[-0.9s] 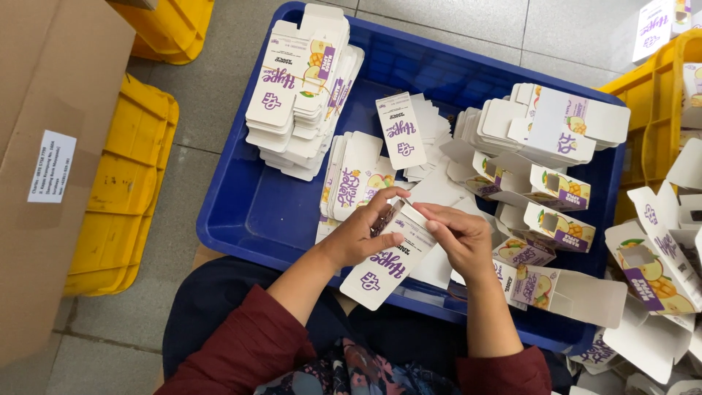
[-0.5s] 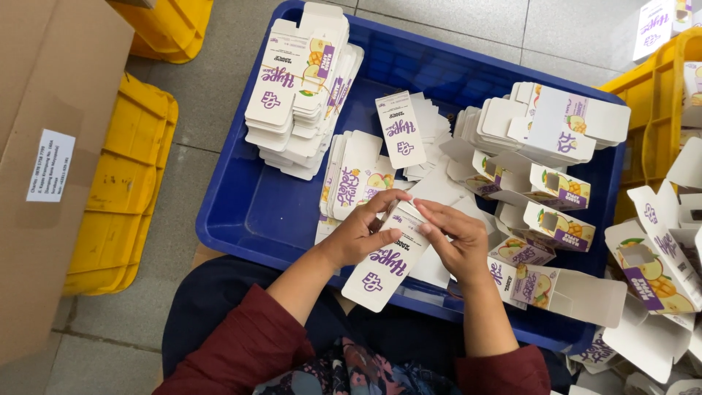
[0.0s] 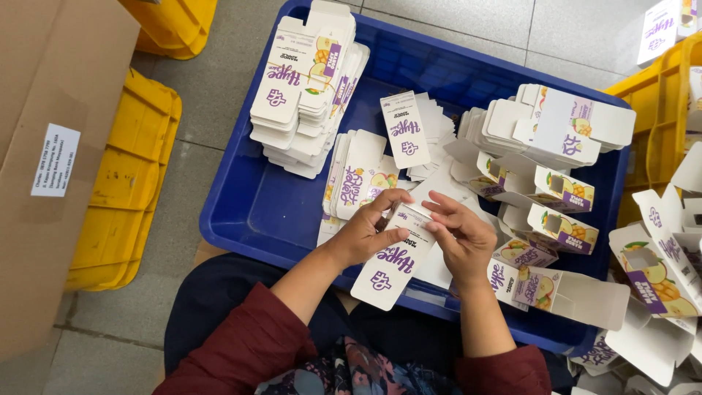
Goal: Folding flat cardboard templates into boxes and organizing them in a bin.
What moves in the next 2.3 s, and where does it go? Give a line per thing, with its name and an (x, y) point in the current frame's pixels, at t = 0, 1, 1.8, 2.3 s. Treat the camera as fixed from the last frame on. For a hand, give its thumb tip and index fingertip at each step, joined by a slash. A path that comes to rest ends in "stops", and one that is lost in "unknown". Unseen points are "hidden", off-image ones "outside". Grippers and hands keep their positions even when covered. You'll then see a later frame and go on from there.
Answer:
printed Hype fruit carton: (396, 252) (400, 178) (385, 168) (401, 180)
plain white cardboard insert: hidden hidden (433, 220) (464, 200)
left hand: (408, 231)/(410, 202) (398, 206)/(378, 176) (391, 192)/(371, 169) (401, 211)/(383, 174)
right hand: (426, 222)/(430, 217) (428, 234)/(444, 194) (442, 215)/(439, 202) (431, 226)/(468, 176)

